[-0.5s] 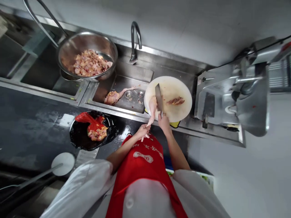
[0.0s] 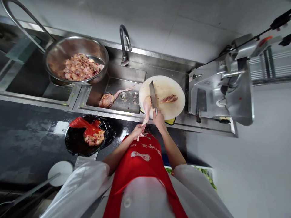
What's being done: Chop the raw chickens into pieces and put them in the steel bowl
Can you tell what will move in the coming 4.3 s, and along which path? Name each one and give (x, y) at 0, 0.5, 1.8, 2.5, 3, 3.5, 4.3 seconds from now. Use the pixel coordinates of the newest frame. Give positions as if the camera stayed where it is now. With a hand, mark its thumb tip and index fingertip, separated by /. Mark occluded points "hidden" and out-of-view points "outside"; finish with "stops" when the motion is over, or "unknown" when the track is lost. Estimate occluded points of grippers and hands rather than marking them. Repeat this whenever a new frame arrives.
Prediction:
steel cleaver: (153, 96) (153, 97) (160, 93) (197, 53) (177, 65) (168, 100) hidden
left hand: (147, 125)/(144, 128) (146, 125)/(143, 128) (144, 125)/(140, 128) (144, 125)/(141, 128) (145, 125)/(141, 127) (144, 123)/(140, 126) (146, 119)/(144, 124)
right hand: (154, 112)/(155, 113) (157, 112)/(158, 113) (162, 107)/(162, 111) (160, 106)/(159, 109) (174, 98)/(174, 100) (169, 113)/(169, 116) unknown

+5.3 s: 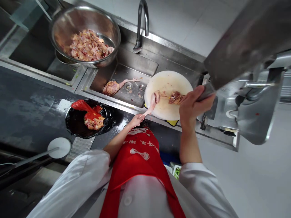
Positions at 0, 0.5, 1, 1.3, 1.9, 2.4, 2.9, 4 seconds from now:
steel cleaver: (246, 45) (172, 82) (171, 98) (171, 88) (177, 79) (184, 68) (161, 96) (194, 53)
raw chicken leg with foot: (152, 104) (155, 104) (150, 106) (158, 104) (156, 105) (156, 106) (140, 94) (162, 92)
left hand: (146, 115)/(144, 119) (146, 114)/(144, 119) (146, 113)/(144, 117) (152, 111)/(150, 113) (149, 111)/(147, 114) (150, 110)/(147, 113) (140, 101)/(138, 104) (157, 96)/(156, 93)
right hand: (181, 97)/(180, 93) (175, 100)/(174, 103) (171, 112)/(171, 116) (170, 108)/(171, 109) unknown

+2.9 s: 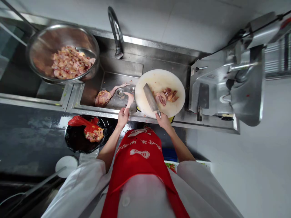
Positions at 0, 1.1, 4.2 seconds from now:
steel cleaver: (151, 98) (169, 53) (150, 86)
raw chicken leg with foot: (129, 101) (149, 94) (141, 100)
left hand: (130, 108)/(130, 111) (145, 100)/(143, 98) (138, 102)/(137, 102)
right hand: (157, 115)/(158, 117) (166, 92)/(168, 91) (155, 99)/(156, 96)

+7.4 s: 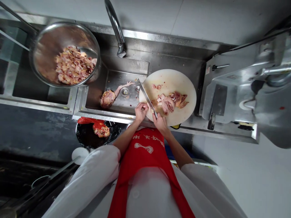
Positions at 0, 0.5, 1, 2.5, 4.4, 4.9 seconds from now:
steel cleaver: (147, 98) (153, 104) (154, 106) (152, 90) (153, 93) (150, 94)
raw chicken leg with foot: (145, 108) (147, 106) (147, 107) (146, 106) (146, 106) (140, 103)
left hand: (147, 106)/(148, 107) (149, 105)/(149, 107) (148, 105)/(148, 107) (144, 107)/(145, 108) (143, 107)/(143, 109) (138, 104)/(138, 105)
right hand: (153, 115)/(156, 116) (158, 123)/(161, 125) (157, 123)/(160, 125) (156, 110)/(159, 105) (157, 111)/(159, 104) (156, 112)/(158, 112)

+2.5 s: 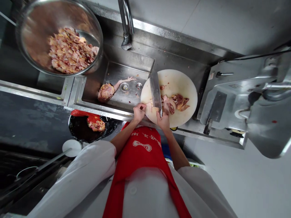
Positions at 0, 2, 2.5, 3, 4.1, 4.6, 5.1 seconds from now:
steel cleaver: (156, 90) (157, 93) (153, 94) (199, 116) hidden (170, 116) (195, 137)
raw chicken leg with foot: (147, 106) (148, 106) (141, 102) hidden hidden hidden hidden
handful of chopped chicken bits: hidden hidden hidden (162, 99) (145, 90) hidden hidden
left hand: (146, 106)/(146, 107) (144, 107)/(144, 108) (140, 103)/(139, 104) (166, 103)/(168, 98) (148, 81)/(146, 81) unknown
right hand: (158, 111)/(161, 106) (159, 112)/(161, 105) (158, 113)/(159, 113) (185, 132)/(183, 138) unknown

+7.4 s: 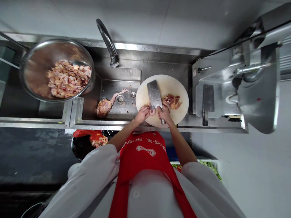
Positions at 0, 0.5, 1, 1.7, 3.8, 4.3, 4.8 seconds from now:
steel cleaver: hidden (149, 97) (159, 88) (157, 98) (185, 102) (151, 107) (166, 95)
pale raw chicken chunk: (151, 110) (149, 111) (150, 108) (146, 108) hidden (145, 109) hidden
strip of raw chicken: hidden hidden hidden hidden hidden (139, 95) (150, 100)

